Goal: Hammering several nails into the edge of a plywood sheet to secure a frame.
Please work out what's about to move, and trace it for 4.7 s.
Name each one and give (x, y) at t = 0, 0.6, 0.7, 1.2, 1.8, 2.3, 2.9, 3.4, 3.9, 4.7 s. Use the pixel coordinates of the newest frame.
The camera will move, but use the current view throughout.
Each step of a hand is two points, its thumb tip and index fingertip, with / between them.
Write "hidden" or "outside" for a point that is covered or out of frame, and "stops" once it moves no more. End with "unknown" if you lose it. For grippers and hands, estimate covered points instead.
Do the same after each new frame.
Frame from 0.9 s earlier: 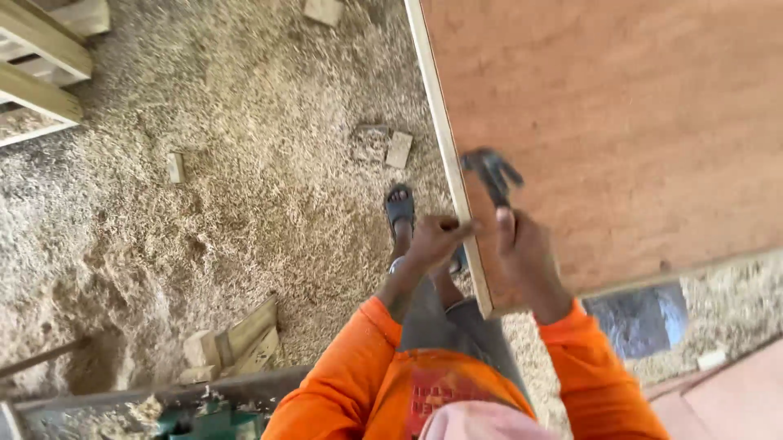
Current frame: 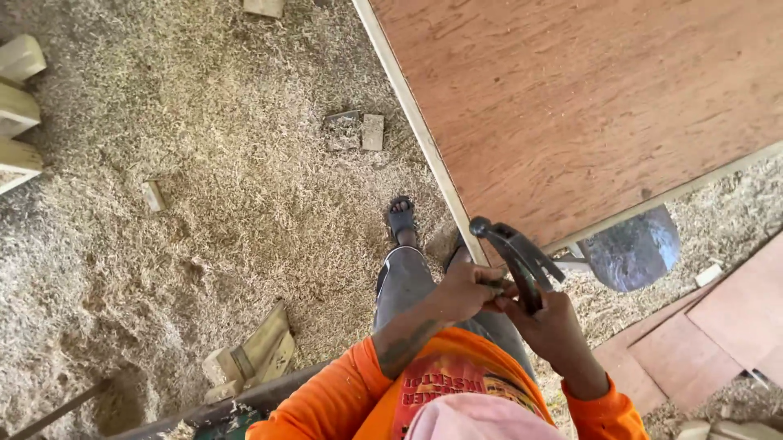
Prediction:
steel claw hammer: (522, 269) (538, 235) (531, 229) (542, 227) (502, 191) (586, 193) (489, 190) (536, 208) (513, 245) (551, 252)
small metal nail: hidden (506, 264) (494, 251) (452, 169) (449, 171) hidden hidden hidden hidden hidden
small metal nail: hidden hidden hidden hidden hidden hidden hidden hidden (489, 253) (468, 210)
left hand: (500, 291)/(515, 284) (503, 270)/(505, 265) (486, 250)/(491, 247) (452, 168)/(451, 165) (448, 179)/(452, 170) (463, 208)/(432, 191) (474, 224)/(460, 225) (439, 231)/(444, 236) (482, 258)/(491, 236) (469, 211)/(465, 209)
right hand: (505, 302)/(504, 295) (515, 263)/(510, 276) (513, 254)/(510, 266) (524, 252)/(521, 266) (517, 216)/(508, 233) (573, 227)/(540, 237) (497, 223)/(500, 237) (536, 228)/(521, 248) (496, 277)/(500, 276) (531, 283)/(535, 289)

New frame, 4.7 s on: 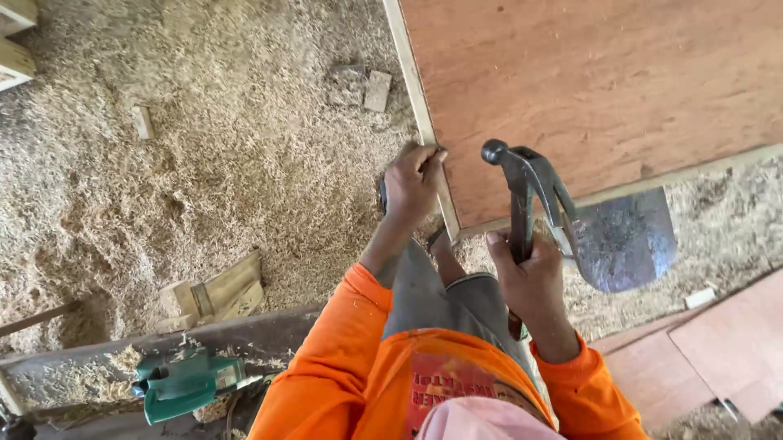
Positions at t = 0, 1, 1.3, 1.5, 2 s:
steel claw hammer: (522, 208) (477, 181) (547, 217) (511, 208) (479, 183)
left hand: (441, 153)/(438, 150) (463, 210)/(456, 220) (463, 215)/(452, 229) (462, 216)/(441, 229) (462, 210)/(453, 209)
right hand: (493, 239)/(497, 247) (486, 225)/(490, 217) (535, 258)/(515, 243) (495, 234)/(489, 242) (495, 224)/(491, 205)

